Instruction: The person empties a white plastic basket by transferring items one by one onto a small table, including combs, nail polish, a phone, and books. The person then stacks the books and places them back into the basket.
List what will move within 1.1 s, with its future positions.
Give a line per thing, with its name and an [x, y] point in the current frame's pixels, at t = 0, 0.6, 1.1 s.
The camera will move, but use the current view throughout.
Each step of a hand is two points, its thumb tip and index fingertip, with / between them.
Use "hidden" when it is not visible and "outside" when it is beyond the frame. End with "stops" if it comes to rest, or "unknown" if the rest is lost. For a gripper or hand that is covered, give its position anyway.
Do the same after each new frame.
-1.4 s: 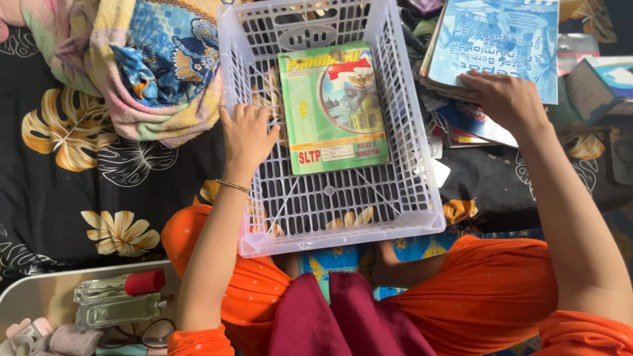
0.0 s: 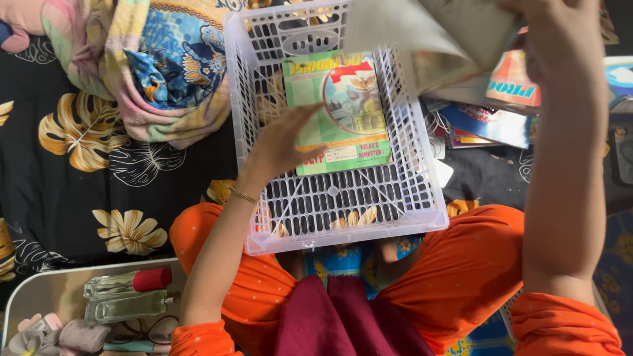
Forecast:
light blue book: [450, 30] [264, 86] [329, 99]
orange Biologi workbook: [430, 49] [254, 52] [262, 121]
left hand: [330, 154]/[323, 100] [280, 116]/[268, 99] [241, 102]/[248, 90]
right hand: [512, 2]/[508, 0] [273, 124]/[272, 41] [344, 107]/[339, 78]

